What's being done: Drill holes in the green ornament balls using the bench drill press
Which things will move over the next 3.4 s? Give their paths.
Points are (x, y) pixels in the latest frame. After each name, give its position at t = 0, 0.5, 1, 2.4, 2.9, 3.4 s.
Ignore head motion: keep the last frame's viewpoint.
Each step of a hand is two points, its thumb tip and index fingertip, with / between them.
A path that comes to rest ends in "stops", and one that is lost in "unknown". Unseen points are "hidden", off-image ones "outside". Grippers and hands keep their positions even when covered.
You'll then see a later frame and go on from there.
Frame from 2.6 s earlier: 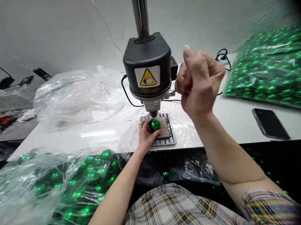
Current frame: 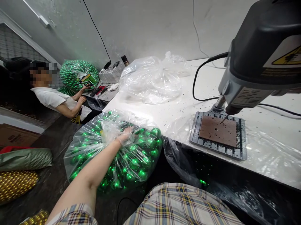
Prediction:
green ornament ball: hidden (96, 143) (158, 127) (219, 123) stops
clear plastic bag of green balls: (114, 150) (118, 155) (154, 132) stops
left hand: (137, 136)/(137, 132) (105, 143)/(91, 140) (170, 119)/(160, 108) (223, 130)/(218, 115) stops

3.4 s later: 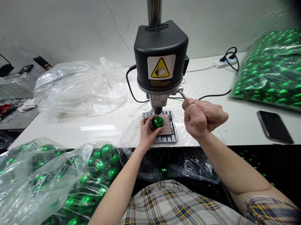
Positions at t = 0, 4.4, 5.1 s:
clear plastic bag of green balls: (59, 183) outside outside
left hand: (162, 127)/(157, 116) (27, 199)/(32, 186) (8, 193)/(13, 194)
right hand: (188, 109)/(199, 121) (33, 216)/(34, 208) (91, 195)/(93, 198)

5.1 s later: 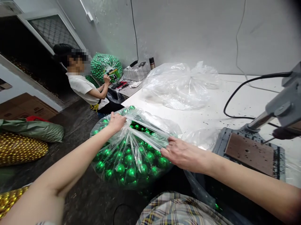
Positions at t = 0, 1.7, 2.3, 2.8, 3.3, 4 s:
green ornament ball: hidden hidden (242, 131) (252, 138) (257, 143) (257, 142)
clear plastic bag of green balls: (134, 147) (176, 131) stops

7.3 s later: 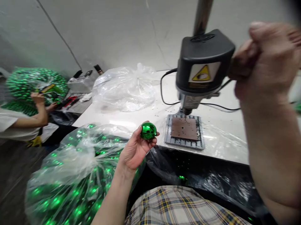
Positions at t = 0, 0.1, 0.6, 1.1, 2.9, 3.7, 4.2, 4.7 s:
green ornament ball: (149, 131) (157, 128) (181, 123) (185, 123) hidden hidden hidden hidden
green ornament ball: hidden hidden hidden hidden hidden (92, 160) (174, 123) (184, 123)
drill press lever with red knob: (228, 82) (228, 81) (235, 78) (232, 79) hidden hidden (231, 82) (231, 81)
clear plastic bag of green balls: (82, 175) (82, 175) (82, 175) (82, 175) (90, 174) (96, 167) stops
left hand: (143, 125)/(150, 124) (155, 124)/(156, 120) (185, 127)/(178, 117) (189, 128)/(183, 117) (106, 152)/(110, 152) (93, 160)/(94, 147) (178, 124)/(169, 119) (187, 128)/(182, 118)
right hand: (249, 31)/(255, 54) (252, 28)/(254, 54) (261, 14)/(255, 53) (254, 20)/(254, 57) unknown

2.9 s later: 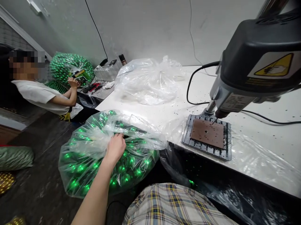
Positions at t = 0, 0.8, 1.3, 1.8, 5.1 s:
green ornament ball: hidden (115, 141) (198, 122) (210, 125) hidden
clear plastic bag of green balls: (109, 153) (149, 132) stops
left hand: (123, 137)/(126, 138) (117, 141)/(116, 130) (203, 124)/(192, 118) (212, 131)/(208, 120) (140, 132)/(145, 128)

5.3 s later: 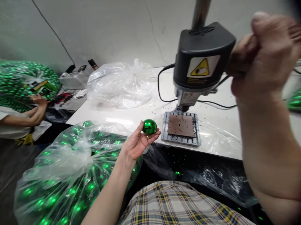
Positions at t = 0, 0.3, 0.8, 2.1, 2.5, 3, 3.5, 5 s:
green ornament ball: (150, 128) (166, 120) (165, 122) (181, 121) (182, 120) (182, 120) (182, 121) hidden
drill press lever with red knob: hidden (229, 77) (232, 73) (231, 73) (230, 73) (229, 82) (222, 91) hidden
clear plastic bag of green balls: (75, 172) (75, 172) (75, 172) (75, 172) (75, 172) (75, 172) (75, 172) (87, 170)
left hand: (144, 119)/(152, 125) (167, 118)/(163, 118) (172, 122)/(162, 119) (185, 126)/(179, 114) (185, 124)/(179, 115) (185, 125)/(178, 116) (186, 125)/(178, 116) (105, 140)/(104, 142)

